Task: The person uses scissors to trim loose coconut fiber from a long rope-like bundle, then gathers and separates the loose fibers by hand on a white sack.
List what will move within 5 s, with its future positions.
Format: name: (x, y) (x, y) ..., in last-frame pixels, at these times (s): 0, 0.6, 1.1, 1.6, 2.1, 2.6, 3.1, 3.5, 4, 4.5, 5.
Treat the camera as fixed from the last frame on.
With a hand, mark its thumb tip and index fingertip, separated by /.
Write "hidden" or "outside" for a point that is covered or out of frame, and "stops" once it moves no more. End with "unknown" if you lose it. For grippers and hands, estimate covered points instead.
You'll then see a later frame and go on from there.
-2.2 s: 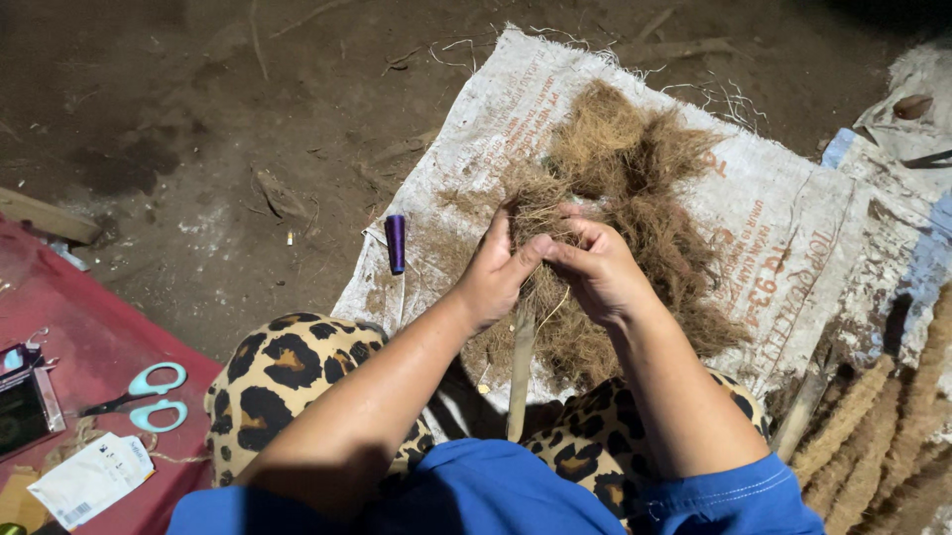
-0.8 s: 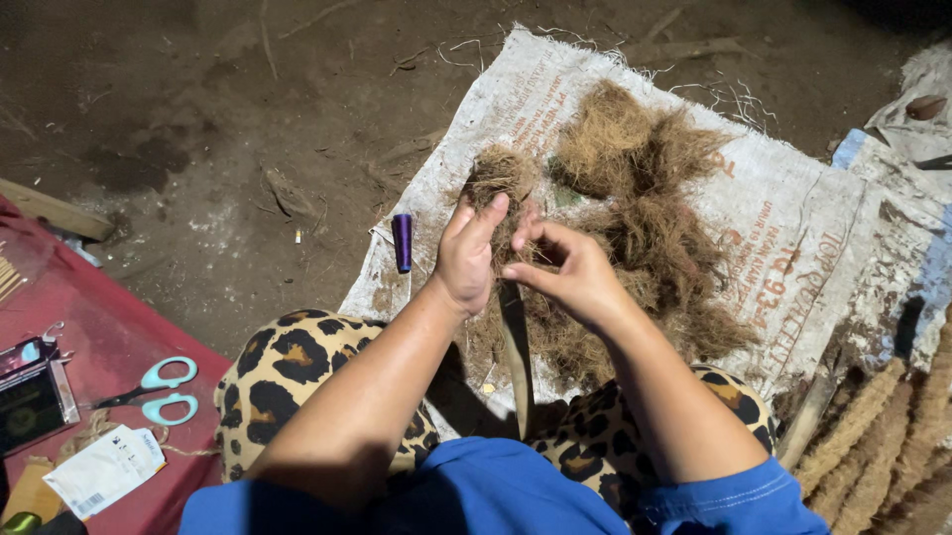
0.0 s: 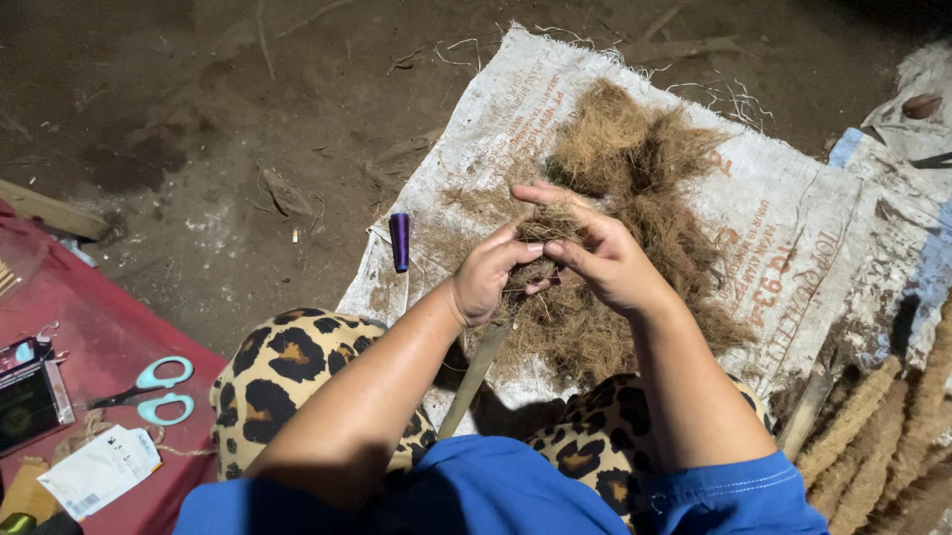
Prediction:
wooden stick wrapped in coconut fiber: (533, 265) (529, 257) (515, 229) (386, 122) (362, 136) (321, 152) (349, 77) (513, 187) (534, 208) (457, 144) (389, 106)
purple thread spool: (399, 242) (399, 242) (399, 242) hidden hidden hidden (486, 209) (590, 240) (572, 221) (499, 151) (440, 108)
left hand: (532, 247)/(548, 221) (513, 206)/(550, 203) (492, 180)/(545, 163) (325, 133)/(349, 76) (308, 175)/(321, 129) (290, 156)/(324, 109) (287, 82)/(350, 44) (556, 235)/(535, 145) (568, 246)/(545, 196) (503, 174)/(489, 140) (446, 134)/(427, 102)
right hand: (544, 248)/(522, 199) (538, 241)/(528, 192) (538, 214)/(531, 162) (498, 260)/(504, 258) (395, 290)/(399, 277) (423, 280)/(422, 269) (517, 185)/(513, 194) (636, 188)/(638, 192) (600, 201)/(578, 187) (592, 224)/(580, 245) (757, 207)/(752, 206)

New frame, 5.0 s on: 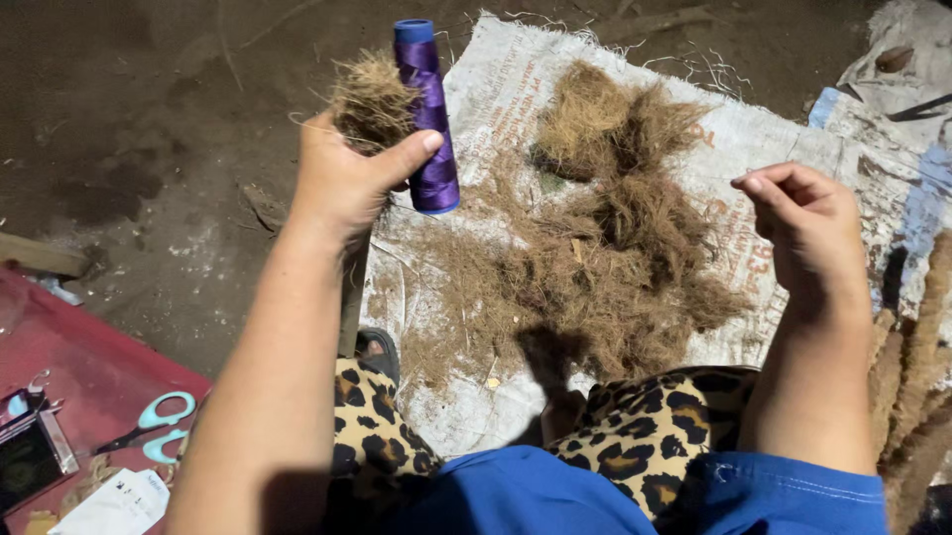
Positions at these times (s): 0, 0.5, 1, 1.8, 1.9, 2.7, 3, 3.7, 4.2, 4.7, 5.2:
wooden stick wrapped in coconut fiber: (372, 119) (339, 107) (322, 102) (551, 220) (548, 214) (522, 190) (554, 220) (538, 231) (524, 225) (524, 218) (495, 194)
purple thread spool: (425, 117) (396, 109) (382, 106) (582, 222) (590, 215) (574, 175) stops
left hand: (435, 143)/(410, 111) (405, 129)/(372, 92) (388, 123)/(354, 86) (575, 254)/(558, 205) (580, 247)/(547, 200) (568, 220)/(559, 196) (594, 250)/(580, 220) (570, 259)/(567, 224) (553, 255)/(526, 200) (559, 243)/(562, 223) (537, 211)/(518, 206)
right hand: (753, 184)/(748, 183) (843, 205)/(845, 205) (935, 218)/(941, 230) (577, 233)/(578, 234) (587, 216)/(589, 218) (617, 215)/(617, 216) (611, 220)/(612, 218) (715, 165)/(720, 163) (685, 163)/(691, 151) (590, 218)/(592, 220) (686, 220)/(685, 227)

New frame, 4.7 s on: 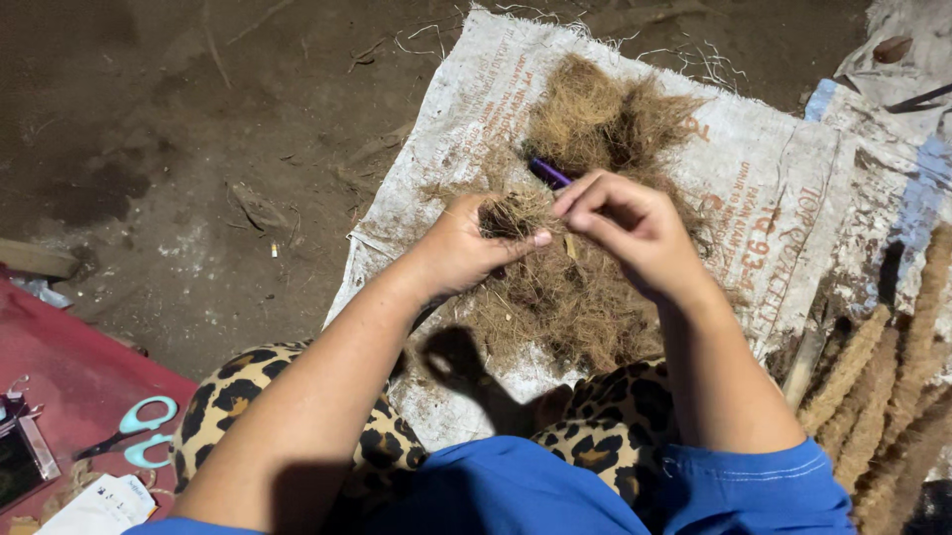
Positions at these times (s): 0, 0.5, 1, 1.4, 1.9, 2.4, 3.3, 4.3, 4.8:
wooden stick wrapped in coconut fiber: (509, 218) (478, 193) (482, 192) (507, 221) (524, 239) (533, 243) (533, 236) (545, 237) (528, 220)
left hand: (544, 244)/(548, 222) (521, 211)/(503, 206) (518, 211)/(509, 190) (545, 249)/(530, 192) (560, 264)/(556, 232) (553, 282)/(555, 239) (547, 275)/(556, 197) (576, 267)/(565, 231) (548, 233)/(540, 239)
right hand: (575, 218)/(576, 220) (674, 219)/(673, 226) (739, 173)/(746, 176) (684, 187)/(694, 179) (538, 255)/(547, 211) (539, 261)/(532, 218) (536, 246)/(531, 228) (556, 227)/(553, 215) (590, 216)/(579, 187)

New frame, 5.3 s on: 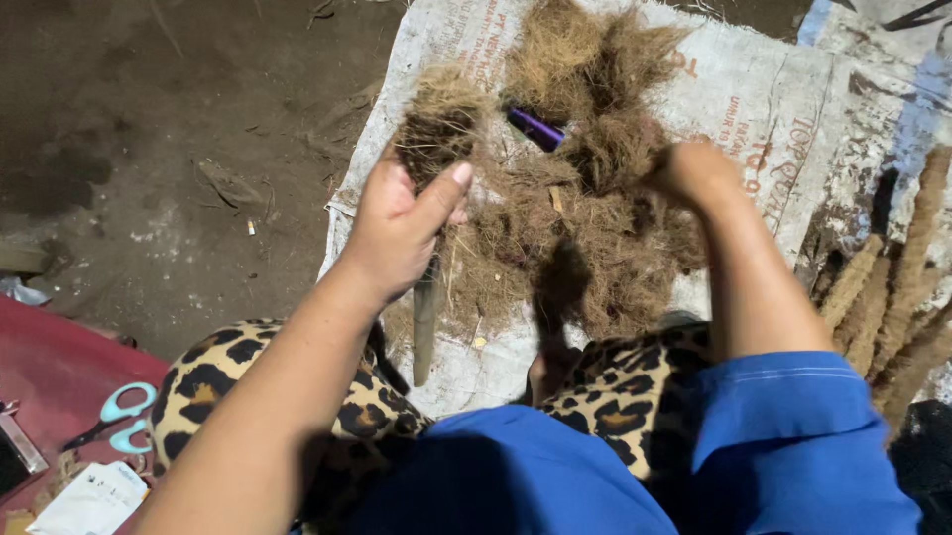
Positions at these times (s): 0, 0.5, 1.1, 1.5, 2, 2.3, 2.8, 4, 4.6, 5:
wooden stick wrapped in coconut fiber: (437, 160) (416, 120) (432, 116) (421, 100) (415, 100) (418, 95) (413, 93) (481, 136) (422, 119) (469, 142)
clump of loose coconut fiber: hidden hidden (504, 155) (485, 151) (494, 211) (496, 197) (496, 146) (524, 154) (750, 96) (606, 148)
left hand: (467, 171)/(470, 178) (448, 139)/(448, 152) (457, 138)/(453, 173) (452, 124)/(439, 161) (444, 120)/(438, 149) (448, 125)/(431, 173) (442, 115)/(433, 155) (501, 154)/(491, 159) (441, 118)/(437, 110) (497, 143)/(495, 133)

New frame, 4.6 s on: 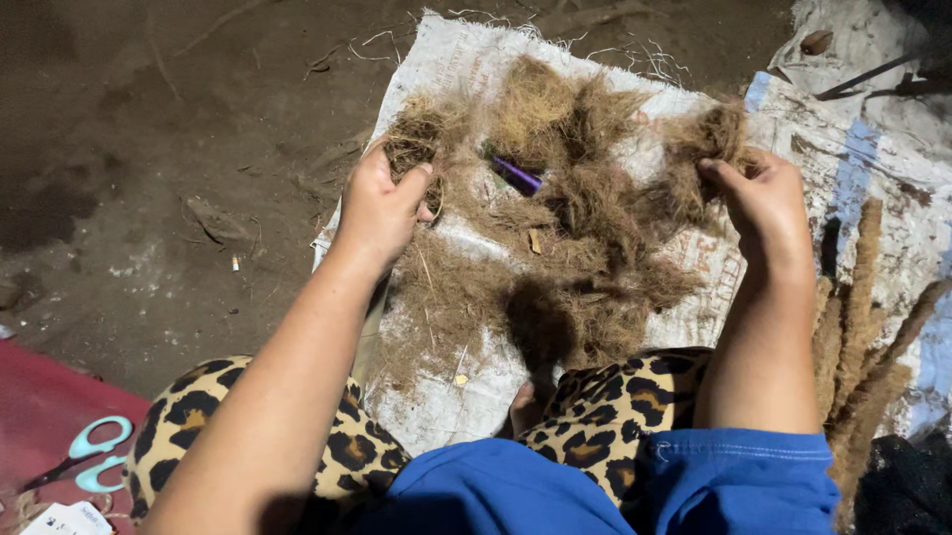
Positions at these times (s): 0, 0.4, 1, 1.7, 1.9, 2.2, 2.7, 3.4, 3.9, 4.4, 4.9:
wooden stick wrapped in coconut fiber: (414, 166) (456, 188) (457, 176) (459, 172) (460, 173) (429, 159) (426, 174) (427, 182) (424, 179) (446, 192) (505, 170)
clump of loose coconut fiber: (699, 156) (580, 196) (507, 165) (514, 160) (508, 162) (508, 169) (436, 192) (442, 192) (438, 184) (464, 186) (516, 170)
left hand: (431, 166)/(428, 159) (482, 189)/(480, 181) (480, 184)/(477, 175) (482, 175)/(474, 174) (481, 175)/(478, 177) (453, 154)/(449, 159) (440, 149)/(435, 162) (433, 146)/(454, 156) (424, 143)/(445, 157) (442, 151)/(459, 164) (426, 153)/(438, 135)
right hand: (714, 168)/(715, 160) (622, 195)/(617, 197) (565, 192)/(564, 183) (530, 205)/(551, 167) (520, 206)/(520, 191) (557, 209)/(563, 194) (487, 254)/(497, 216) (462, 252)/(473, 224) (464, 247)/(470, 224) (449, 259)/(489, 250) (495, 231)/(492, 185)

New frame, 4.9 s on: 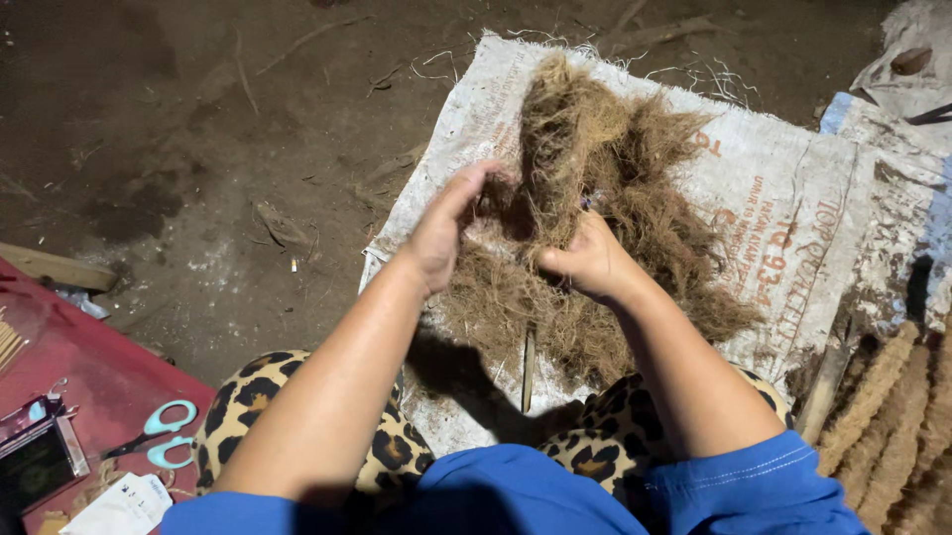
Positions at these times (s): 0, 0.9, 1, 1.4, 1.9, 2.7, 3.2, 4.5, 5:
wooden stick wrapped in coconut fiber: (552, 193) (556, 193) (553, 193) (524, 201) (473, 186) (501, 208) (521, 217) (529, 228) (531, 239)
clump of loose coconut fiber: (553, 220) (540, 222) (547, 220) (526, 225) (503, 231) (502, 285) (507, 303) stops
left hand: (475, 175)/(488, 157) (500, 199)/(509, 188) (521, 211)/(514, 185) (539, 228)/(516, 220) (485, 182)/(471, 223) (522, 224)/(518, 217) (532, 239)/(536, 246) (498, 209)/(521, 206) (512, 220)/(534, 221)
right hand: (538, 253)/(537, 207) (535, 240)/(550, 216) (538, 244)/(547, 223) (522, 253)/(539, 248) (534, 237)/(539, 194) (533, 231)/(530, 216) (536, 214)/(559, 170) (543, 224)/(540, 202) (552, 238)/(553, 226)

